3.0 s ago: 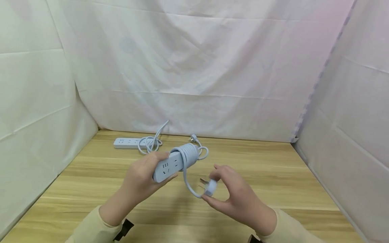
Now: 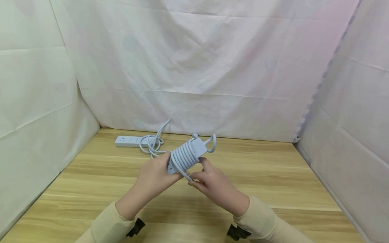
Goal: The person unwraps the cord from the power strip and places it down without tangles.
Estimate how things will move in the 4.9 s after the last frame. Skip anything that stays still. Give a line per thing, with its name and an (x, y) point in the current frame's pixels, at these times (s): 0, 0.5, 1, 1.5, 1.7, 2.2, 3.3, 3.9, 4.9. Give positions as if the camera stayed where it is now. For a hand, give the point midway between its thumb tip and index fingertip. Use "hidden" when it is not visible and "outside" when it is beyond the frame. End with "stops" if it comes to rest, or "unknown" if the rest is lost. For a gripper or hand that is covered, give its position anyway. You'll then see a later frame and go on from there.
white power strip with cord: (176, 163) (175, 161) (173, 159) (176, 165) (176, 168) (176, 180) (165, 167) (162, 167) (160, 176)
left hand: (180, 169) (177, 165) (174, 166) (177, 172) (177, 174) (176, 187) (170, 174) (167, 176) (164, 184)
right hand: (190, 185) (187, 180) (185, 178) (194, 180) (197, 178) (206, 174) (227, 181) (236, 173) (251, 147)

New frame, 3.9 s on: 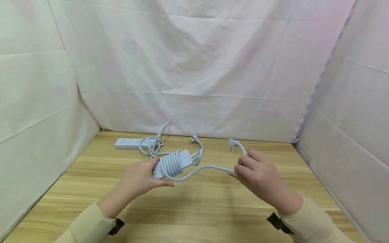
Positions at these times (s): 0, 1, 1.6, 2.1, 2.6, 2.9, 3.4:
white power strip with cord: (162, 169) (160, 178) (163, 178) (166, 169) (168, 165) (167, 162) hidden
left hand: (166, 177) (164, 185) (168, 184) (170, 175) (171, 170) (171, 168) unknown
right hand: (235, 174) (249, 148) (238, 152) (227, 160) (221, 160) (221, 158) unknown

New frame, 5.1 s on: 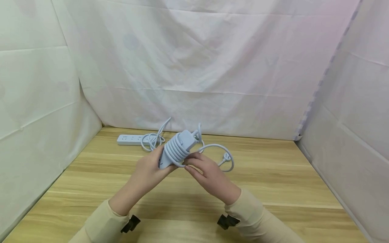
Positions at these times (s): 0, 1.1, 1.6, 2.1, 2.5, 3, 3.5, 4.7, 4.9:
white power strip with cord: (168, 157) (167, 174) (172, 190) (160, 182) (152, 175) (153, 176) (151, 178) (154, 179) (159, 178)
left hand: (173, 157) (169, 178) (176, 193) (166, 186) (159, 179) (157, 181) (156, 182) (163, 187) (169, 183)
right hand: (183, 168) (197, 166) (210, 160) (219, 172) (222, 182) (233, 172) (239, 156) (247, 165) (249, 171)

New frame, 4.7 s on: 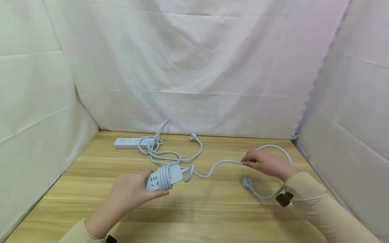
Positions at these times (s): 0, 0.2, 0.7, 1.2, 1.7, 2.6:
white power strip with cord: (151, 182) (157, 180) (168, 172) (170, 168) (170, 161) hidden
left hand: (161, 189) (167, 185) (176, 181) (178, 173) (180, 162) unknown
right hand: (244, 165) (246, 171) (244, 176) (227, 168) (204, 166) unknown

